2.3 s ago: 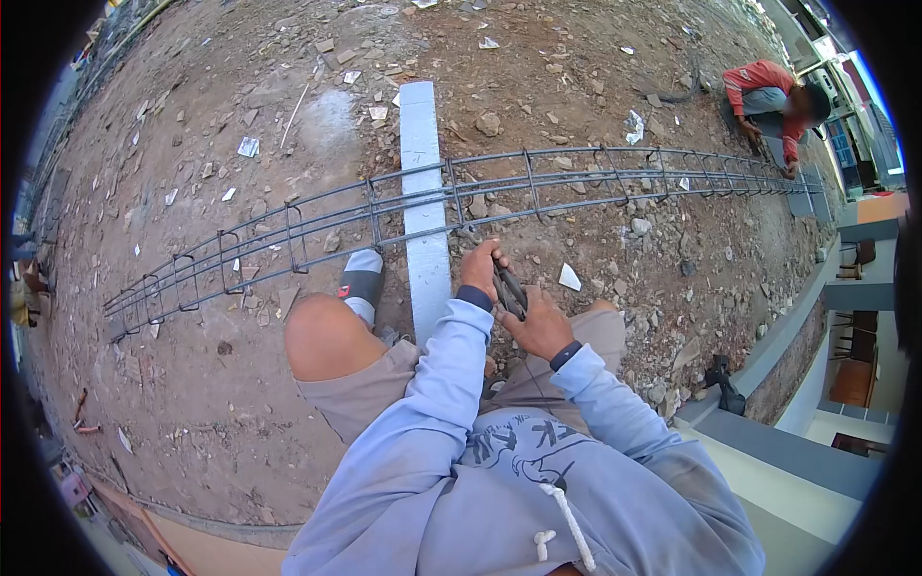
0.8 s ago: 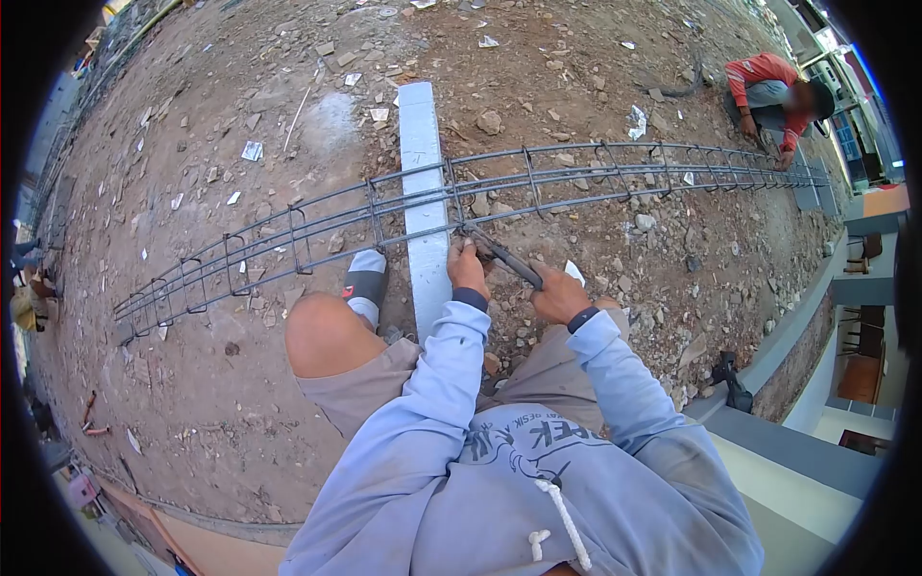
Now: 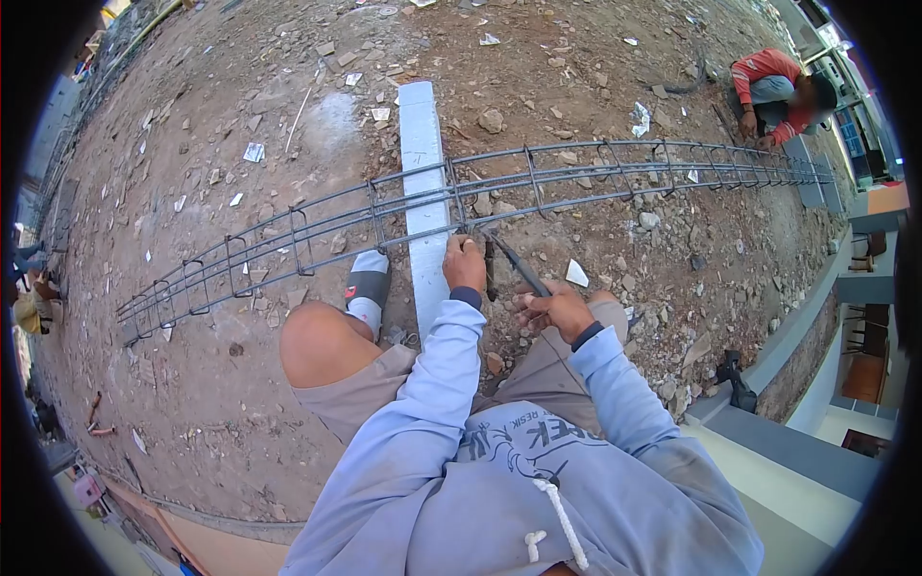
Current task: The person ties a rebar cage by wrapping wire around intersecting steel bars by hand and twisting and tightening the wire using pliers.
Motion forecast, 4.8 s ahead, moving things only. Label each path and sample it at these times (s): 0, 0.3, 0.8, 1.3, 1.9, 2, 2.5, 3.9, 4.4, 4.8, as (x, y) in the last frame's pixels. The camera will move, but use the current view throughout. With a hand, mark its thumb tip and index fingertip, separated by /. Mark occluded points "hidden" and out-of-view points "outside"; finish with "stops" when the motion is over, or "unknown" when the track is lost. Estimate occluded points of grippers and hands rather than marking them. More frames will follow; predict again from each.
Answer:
dark metal pliers: (504, 261) (504, 260) (499, 258) (488, 261) (508, 268) (511, 267) (510, 277) (516, 261) (515, 278) (516, 263)
thin tie wire: (569, 366) (568, 364) hidden hidden hidden hidden (559, 357) hidden hidden (602, 339)
left hand: (467, 240)/(466, 241) (466, 242)/(474, 244) (465, 241)/(474, 243) (465, 239)/(481, 241) (492, 232)/(494, 237) (495, 231)/(498, 236) (481, 232)/(500, 239) (490, 222)/(497, 228) (485, 228)/(502, 235) (490, 224)/(503, 239)
right hand: (527, 299)/(519, 293) (527, 293)/(521, 292) (519, 284)/(525, 275) (503, 297)/(518, 290) (512, 299)/(532, 278) (523, 303)/(540, 273) (509, 295)/(512, 311) (530, 300)/(548, 268) (517, 292)/(517, 311) (531, 300)/(547, 275)

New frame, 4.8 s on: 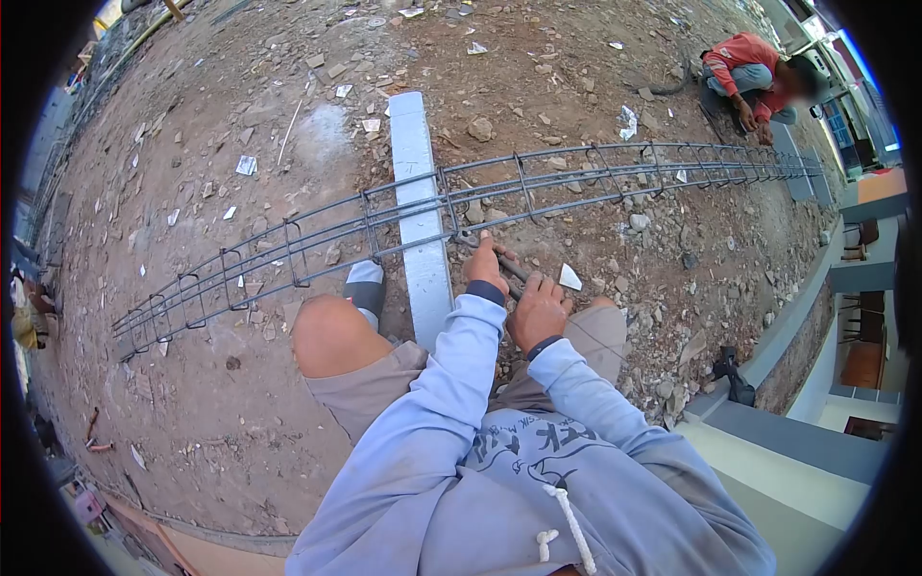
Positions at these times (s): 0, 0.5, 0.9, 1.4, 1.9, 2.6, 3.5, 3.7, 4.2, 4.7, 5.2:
dark metal pliers: (510, 268) (509, 280) (509, 274) (508, 280) (491, 293) (573, 246) (621, 175) stops
thin tie wire: (598, 340) (550, 383) hidden hidden hidden (599, 378) (551, 253) (545, 247) (541, 220) stops
left hand: (483, 231)/(496, 245) (473, 233)/(491, 235) (484, 232)/(493, 243) (483, 235)/(496, 247) (469, 252)/(479, 260) (486, 231)/(495, 238) (535, 216)/(527, 222) (526, 212)/(515, 208) (534, 216)/(524, 208) (536, 217)/(531, 197) (538, 213)/(536, 203)
right hand: (526, 304)/(541, 279) (506, 296)/(516, 315) (527, 305)/(537, 283) (509, 309)/(530, 290) (493, 317)/(492, 314) (574, 272)/(578, 255) (556, 257)/(548, 251) (558, 263)/(552, 257) (549, 227)/(543, 217) (539, 226)/(535, 219) (541, 222)/(542, 221)

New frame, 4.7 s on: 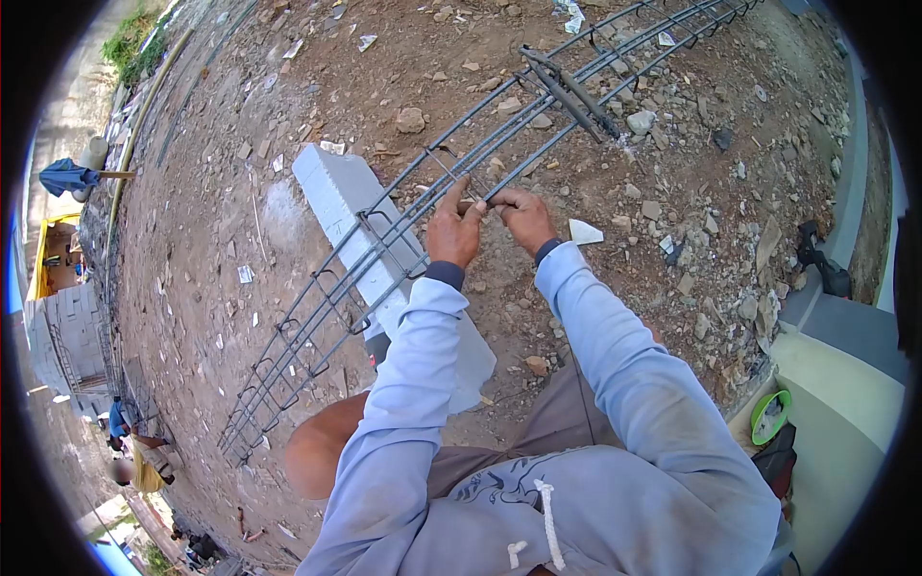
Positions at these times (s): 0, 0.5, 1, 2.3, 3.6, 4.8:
left hand: (481, 208)/(465, 186) (479, 205)/(474, 191) (473, 199)/(475, 204) (478, 214)/(467, 223) (471, 202)/(474, 201) (475, 234)/(480, 204)
right hand: (497, 210)/(491, 203) (492, 210)/(494, 206) (498, 212)/(498, 205) (480, 206)/(498, 210) (481, 204)/(494, 207) (497, 232)/(501, 227)

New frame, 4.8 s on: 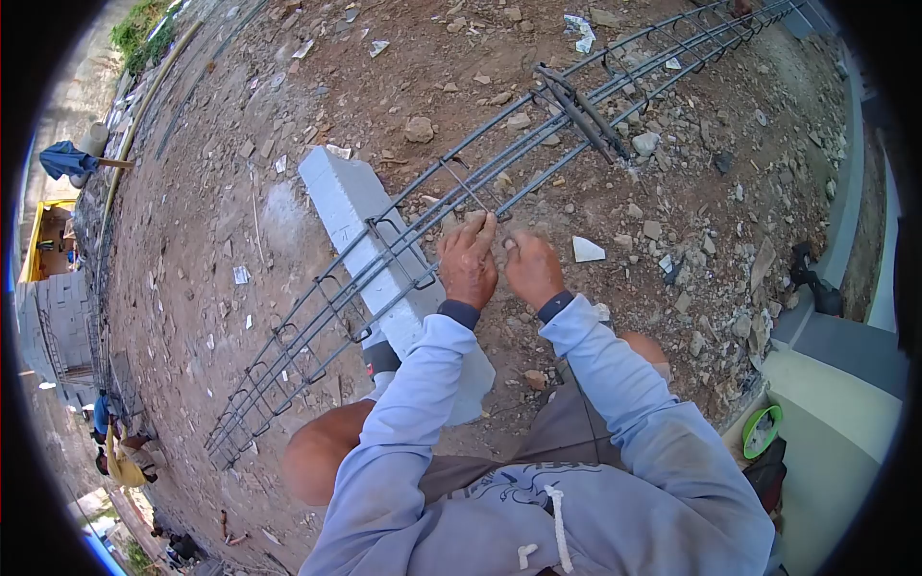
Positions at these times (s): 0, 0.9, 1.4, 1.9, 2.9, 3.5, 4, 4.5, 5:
dark metal pliers: (579, 112) (579, 112) (579, 112) (570, 96) (538, 225) (530, 231) (526, 245) (548, 280) (546, 289)
thin tie wire: (500, 236) (497, 210) (508, 198) (636, 368) (580, 385) (577, 387) (583, 386) (606, 313) (604, 329)
left hand: (486, 247)/(492, 218) (473, 233)/(475, 211) (474, 228)/(476, 213) (497, 250)/(503, 244) (502, 249)/(500, 223) (502, 247)/(500, 223) (502, 241)/(512, 233) (516, 228)/(531, 220) (523, 236)/(529, 231)
right hand: (508, 246)/(511, 242) (510, 204)/(521, 200) (531, 182)/(543, 170) (578, 128)/(590, 129) (583, 251)/(558, 195) (566, 237)/(547, 198) (556, 262)/(573, 256) (535, 280)/(540, 291) (559, 290)/(582, 282)

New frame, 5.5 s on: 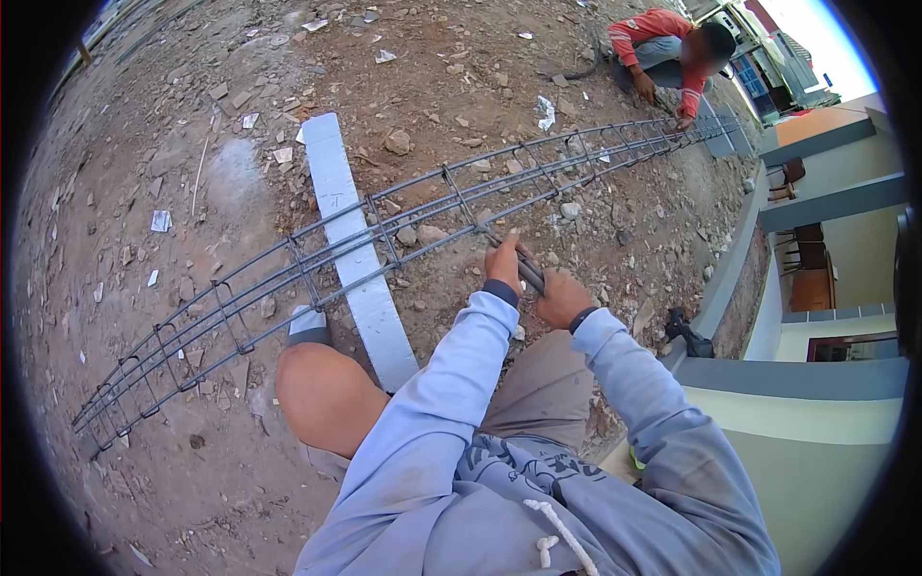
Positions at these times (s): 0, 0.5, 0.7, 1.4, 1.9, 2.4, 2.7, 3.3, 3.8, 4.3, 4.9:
thin tie wire: (560, 334) (565, 344) (578, 341) (564, 336) (547, 370) hidden hidden hidden hidden hidden hidden
left hand: (514, 234)/(519, 245) (511, 247)/(519, 253) (513, 239)/(521, 239) (506, 235)/(517, 243) (509, 251)/(510, 266) (512, 242)/(515, 245) (511, 236)/(515, 244) (507, 233)/(512, 243) (512, 236)/(512, 250) (521, 239)/(520, 253) (515, 239)/(509, 258)
right hand: (541, 299)/(549, 284) (534, 291)/(519, 303) (537, 293)/(533, 303) (542, 287)/(540, 300) (520, 304)/(519, 312) (534, 305)/(551, 284) (533, 289)/(544, 284) (544, 291)/(561, 257) (534, 284)/(539, 283) (531, 296)/(554, 268) (539, 291)/(547, 291)

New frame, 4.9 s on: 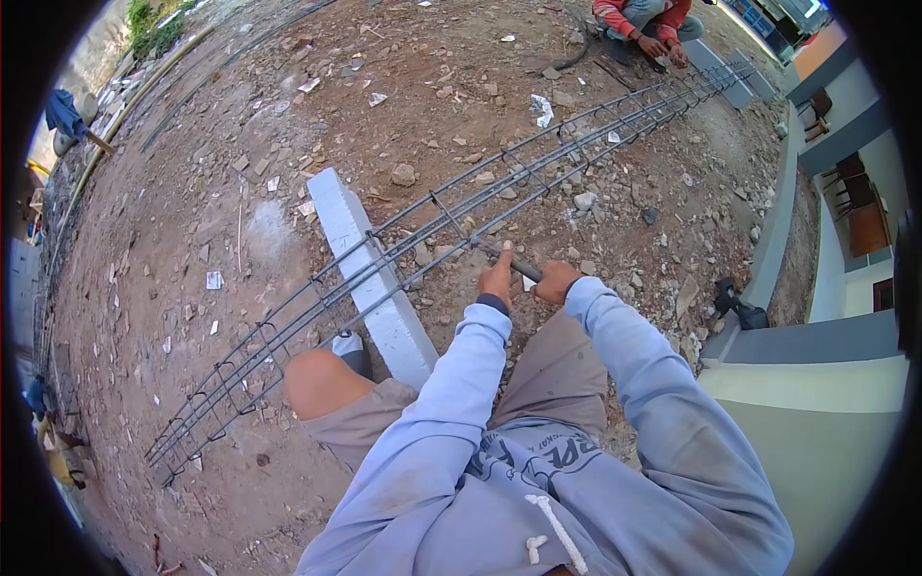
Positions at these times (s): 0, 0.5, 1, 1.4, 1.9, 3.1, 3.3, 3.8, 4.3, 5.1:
dark metal pliers: (520, 265) (515, 278) (515, 283) (504, 297) (548, 271) (623, 254) (620, 244) (616, 209) (587, 216) (585, 202)
thin tie wire: hidden hidden hidden (572, 398) (583, 394) (626, 372) hidden hidden hidden (565, 221)
left hand: (507, 244)/(510, 262) (507, 255)/(507, 265) (489, 252)/(496, 261) (484, 260)/(491, 270) (445, 249)/(445, 257) (546, 184)/(527, 198) (548, 189)/(530, 205) (538, 198)/(530, 212) (543, 195)/(537, 208) (540, 194)/(537, 202)
right hand: (536, 289)/(547, 288) (518, 306)/(528, 292) (522, 296)/(518, 309) (514, 319)/(512, 310) (555, 292)/(549, 292) (626, 270)/(629, 272) (626, 262)/(629, 265) (632, 229)/(636, 229) (593, 237)/(599, 241) (576, 233)/(567, 222)

